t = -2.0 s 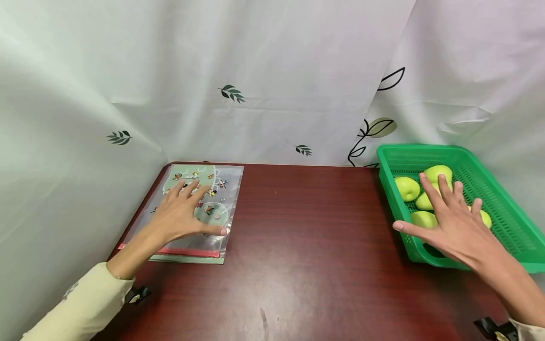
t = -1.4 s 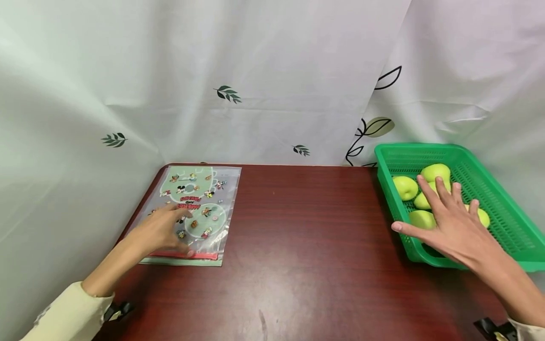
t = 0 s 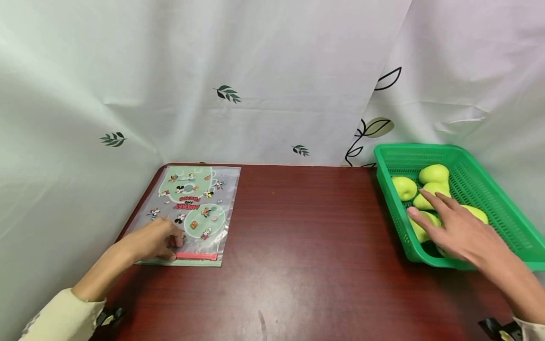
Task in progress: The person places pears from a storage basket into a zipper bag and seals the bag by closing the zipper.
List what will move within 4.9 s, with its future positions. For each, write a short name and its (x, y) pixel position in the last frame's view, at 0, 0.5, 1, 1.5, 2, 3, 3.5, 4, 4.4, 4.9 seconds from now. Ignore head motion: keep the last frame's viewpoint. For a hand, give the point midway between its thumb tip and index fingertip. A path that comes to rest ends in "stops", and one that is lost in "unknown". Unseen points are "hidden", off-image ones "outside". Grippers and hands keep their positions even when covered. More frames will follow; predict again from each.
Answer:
clear cartoon bag with red zipper: (184, 213) (184, 211) (184, 211) (188, 208) (191, 209) (201, 214) (214, 226) (224, 232) (234, 232) (252, 234)
green pear: (422, 225) (422, 225) (422, 225) (422, 225) (422, 225) (423, 226) (424, 226) (425, 224) (426, 220) (429, 212)
left hand: (169, 260) (169, 255) (172, 250) (187, 246) (181, 243) (214, 244) (233, 245) (258, 241) (268, 229) (283, 217)
right hand: (417, 202) (422, 207) (421, 218) (420, 222) (423, 226) (425, 227) (425, 226) (428, 225) (430, 220) (436, 212)

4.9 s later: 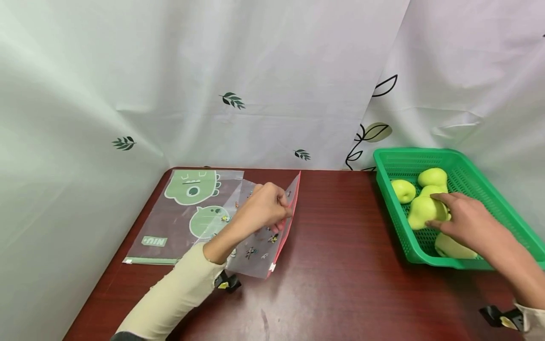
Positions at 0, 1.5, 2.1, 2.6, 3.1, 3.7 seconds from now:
clear cartoon bag with red zipper: (255, 232) (282, 223) (285, 223) (289, 224) (295, 221) (307, 211)
green pear: (426, 212) (388, 165) (347, 170) (334, 181) (330, 186) (307, 209)
left hand: (285, 217) (304, 194) (307, 193) (307, 190) (311, 183) (306, 171)
right hand: (433, 212) (394, 168) (355, 176) (340, 185) (337, 187) (376, 179)

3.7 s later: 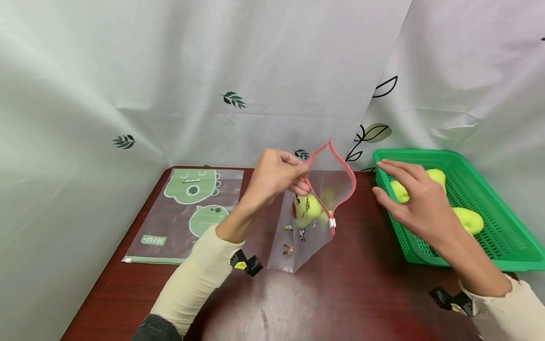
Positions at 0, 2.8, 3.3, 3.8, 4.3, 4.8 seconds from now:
clear cartoon bag with red zipper: (308, 210) (301, 197) stops
pale yellow round pear: hidden hidden hidden hidden (438, 207) (430, 188)
left hand: (307, 171) (295, 156) stops

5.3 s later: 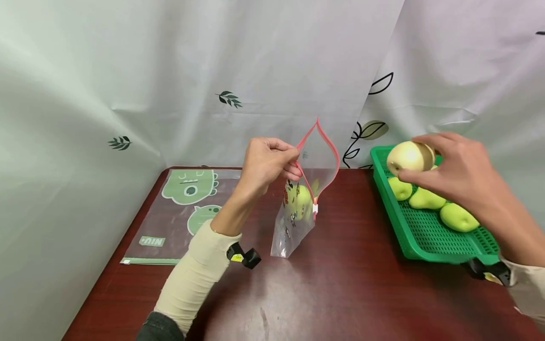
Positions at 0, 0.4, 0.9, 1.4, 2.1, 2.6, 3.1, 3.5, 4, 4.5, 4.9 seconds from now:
green pear: (298, 200) (299, 200) (301, 201) (301, 201) (300, 211) (279, 214) stops
pale yellow round pear: (410, 160) (385, 143) (347, 143) (333, 156) (319, 190) (307, 209) (312, 210) (304, 207) (310, 209) stops
left hand: (295, 155) (297, 154) (301, 155) (303, 156) (308, 153) (308, 152) (306, 151) stops
right hand: (407, 159) (384, 144) (345, 142) (329, 154) (328, 154) (352, 143) (375, 143) (389, 150) (394, 169) (398, 182) (398, 185)

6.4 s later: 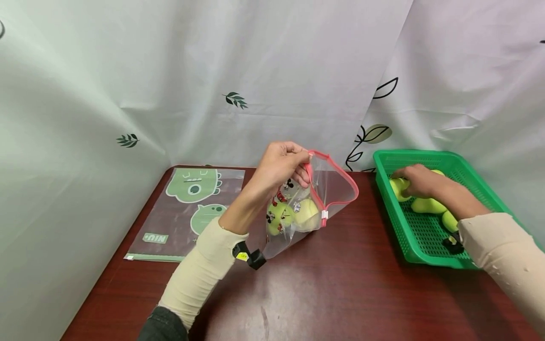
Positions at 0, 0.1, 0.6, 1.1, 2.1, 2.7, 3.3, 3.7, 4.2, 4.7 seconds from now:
green pear: (402, 189) (402, 189) (405, 182) (410, 171) (395, 155) (373, 151) (350, 161) (342, 173) (310, 204) (314, 201)
right hand: (401, 187) (401, 187) (408, 180) (414, 169) (398, 154) (377, 153) (352, 163) (343, 176) (340, 177) (348, 197)

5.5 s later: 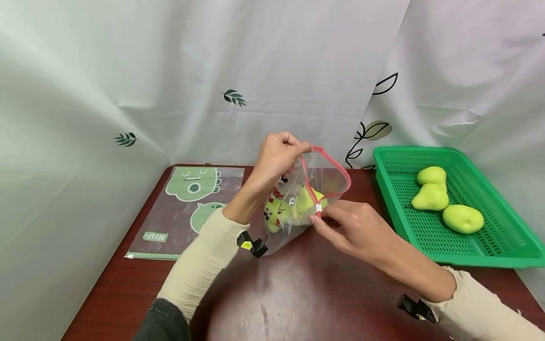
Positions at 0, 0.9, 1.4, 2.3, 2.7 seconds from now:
clear cartoon bag with red zipper: (301, 198) (310, 207) (306, 188) (304, 191) (300, 194)
green pear: (278, 215) (296, 235) (305, 220) (305, 224) (305, 226)
pale yellow round pear: (300, 213) (290, 199) (288, 197) (284, 206) (284, 206)
green pear: (310, 201) (309, 206) (308, 190) (306, 194) (304, 196)
left hand: (305, 150) (281, 156) (279, 160) (283, 155) (318, 140)
right hand: (312, 225) (348, 175) (342, 151) (337, 151) (334, 150)

